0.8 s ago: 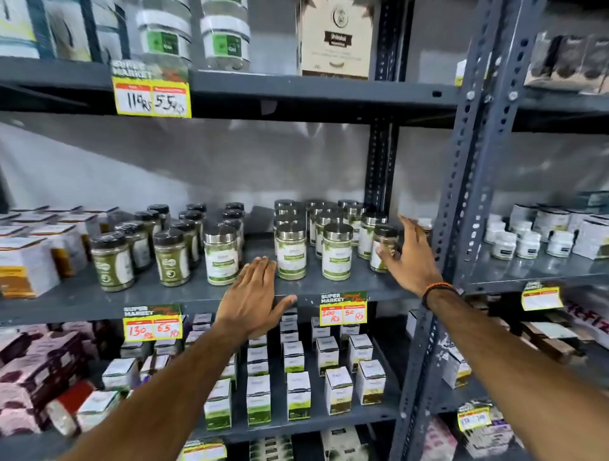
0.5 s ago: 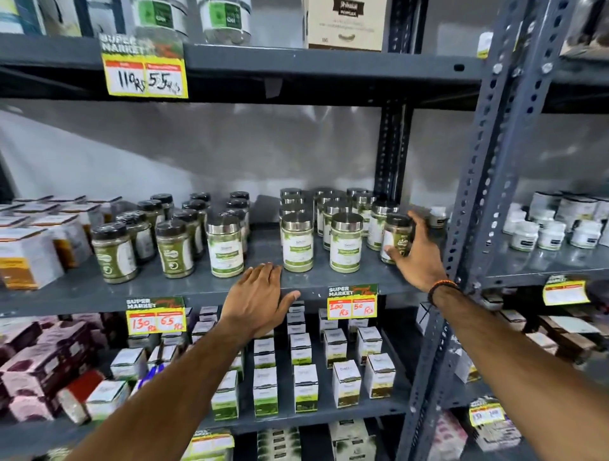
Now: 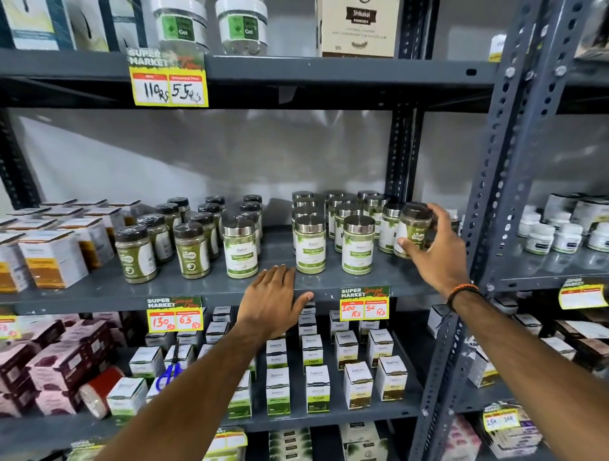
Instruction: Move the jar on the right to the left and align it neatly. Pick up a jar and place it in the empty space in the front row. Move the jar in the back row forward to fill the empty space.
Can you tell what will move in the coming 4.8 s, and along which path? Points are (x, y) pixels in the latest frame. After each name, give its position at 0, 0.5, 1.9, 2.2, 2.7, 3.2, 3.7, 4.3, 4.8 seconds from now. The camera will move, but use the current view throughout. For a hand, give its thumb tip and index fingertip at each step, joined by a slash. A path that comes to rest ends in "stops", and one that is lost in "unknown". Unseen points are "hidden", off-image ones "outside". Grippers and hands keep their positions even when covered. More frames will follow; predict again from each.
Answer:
green jar with black lid: (412, 230) (322, 217) (206, 260) stops
white-labelled jar with silver lid: (241, 248) (241, 248) (241, 248) (243, 245) (255, 233) (394, 212) (418, 247) (409, 245) (407, 240)
left hand: (309, 291)/(287, 271) (249, 265)/(233, 231) (123, 295)/(111, 283) (123, 296)/(110, 283) (124, 284)/(111, 260) (285, 242)/(269, 213) (298, 277)/(285, 263) stops
right hand: (399, 243)/(428, 206) (308, 234)/(335, 183) (222, 251)/(247, 225) (231, 264)/(257, 233) (241, 252)/(271, 225) (377, 223)/(406, 201) (407, 260)/(428, 241) (393, 270)/(420, 254) (390, 264)/(410, 256)

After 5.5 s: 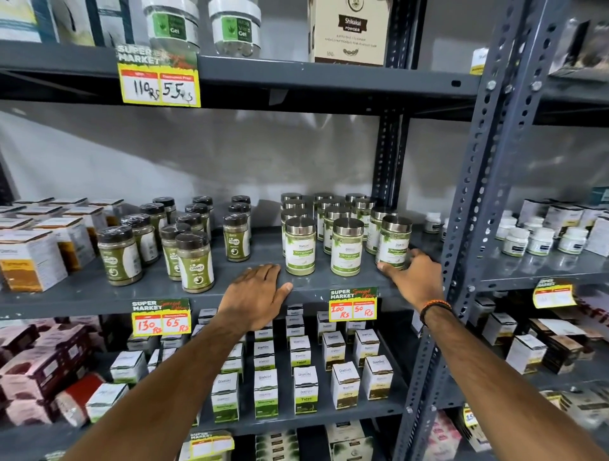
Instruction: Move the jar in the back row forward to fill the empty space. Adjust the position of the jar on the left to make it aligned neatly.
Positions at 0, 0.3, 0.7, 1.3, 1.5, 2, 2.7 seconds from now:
green jar with black lid: (195, 261) (195, 261) (195, 261) (197, 260) (210, 256) (230, 250) (231, 249)
left hand: (288, 283)/(276, 265) (291, 276)/(275, 244) (166, 258)/(146, 225) (102, 294)/(91, 277) stops
right hand: (378, 266)/(399, 257) (368, 255)/(394, 238) (234, 268)/(257, 241) (176, 284)/(200, 267) (188, 280)/(213, 263) (210, 276)/(236, 262) (207, 272)/(240, 267)

